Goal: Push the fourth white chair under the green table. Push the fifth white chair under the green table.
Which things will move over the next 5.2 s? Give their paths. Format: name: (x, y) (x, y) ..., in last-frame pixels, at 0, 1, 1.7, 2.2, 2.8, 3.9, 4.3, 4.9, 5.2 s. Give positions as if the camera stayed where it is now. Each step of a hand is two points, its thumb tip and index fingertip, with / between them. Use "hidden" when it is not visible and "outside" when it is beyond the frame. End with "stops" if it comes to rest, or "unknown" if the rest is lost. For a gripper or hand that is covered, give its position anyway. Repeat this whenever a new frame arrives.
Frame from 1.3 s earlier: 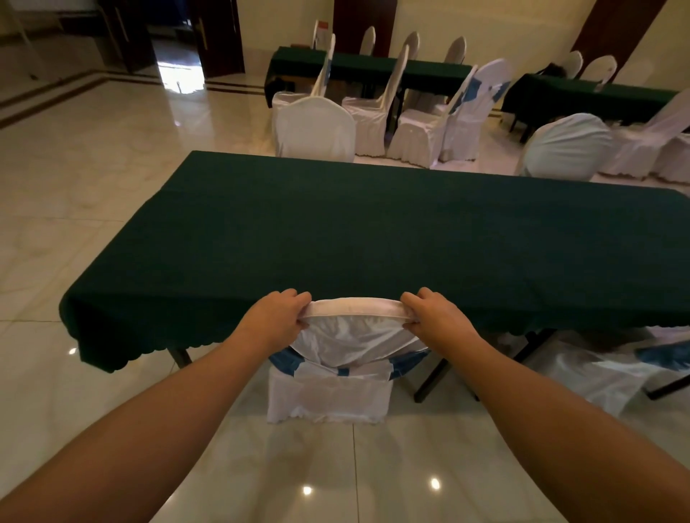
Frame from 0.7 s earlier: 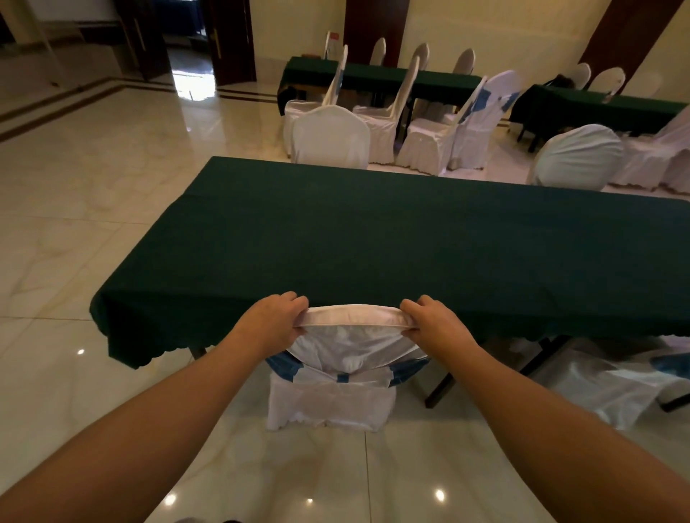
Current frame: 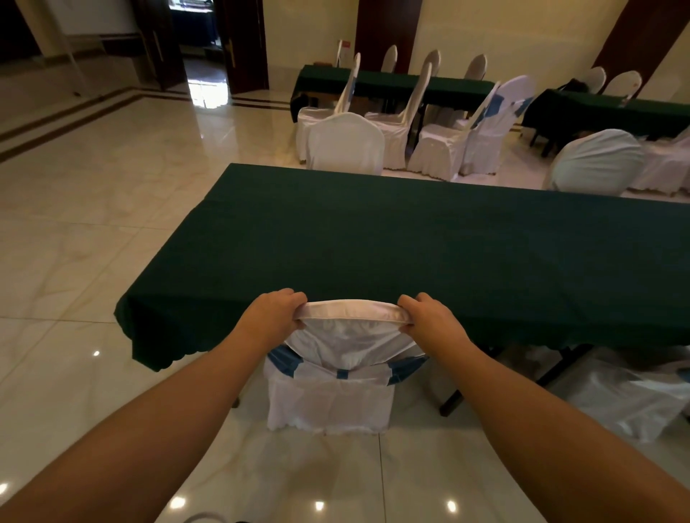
white covered chair with blue sash: (341, 367) (323, 363) (348, 369) (351, 366) (361, 390) stops
white covered chair with blue sash: (636, 390) (636, 390) (636, 390) (636, 390) (636, 390) (636, 390) (636, 390) (636, 390) outside
left hand: (305, 323)/(303, 310) (282, 323)/(280, 308) (312, 328)/(310, 312) (312, 326)/(310, 310) (355, 337)/(344, 282) outside outside outside outside
right hand: (399, 327)/(397, 309) (377, 324)/(374, 306) (405, 328)/(403, 311) (405, 329)/(403, 311) (397, 333)/(410, 291) outside outside outside outside

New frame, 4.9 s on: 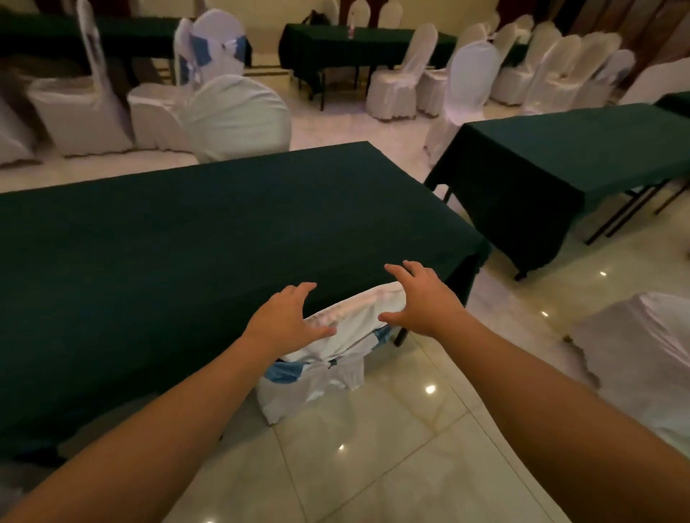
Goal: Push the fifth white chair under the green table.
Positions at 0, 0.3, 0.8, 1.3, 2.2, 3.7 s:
white covered chair with blue sash: (326, 350) (356, 342) (370, 345) (375, 350) (394, 338) (382, 350)
left hand: (337, 329)/(315, 282) (344, 332)/(319, 306) (328, 322)/(321, 313) (340, 324)/(335, 318) (360, 309)/(361, 308) (348, 320)/(341, 316)
right hand: (377, 316)/(388, 264) (395, 303)/(387, 278) (401, 295)/(394, 288) (413, 295)/(405, 290) (431, 284)/(424, 279) (421, 293)/(411, 287)

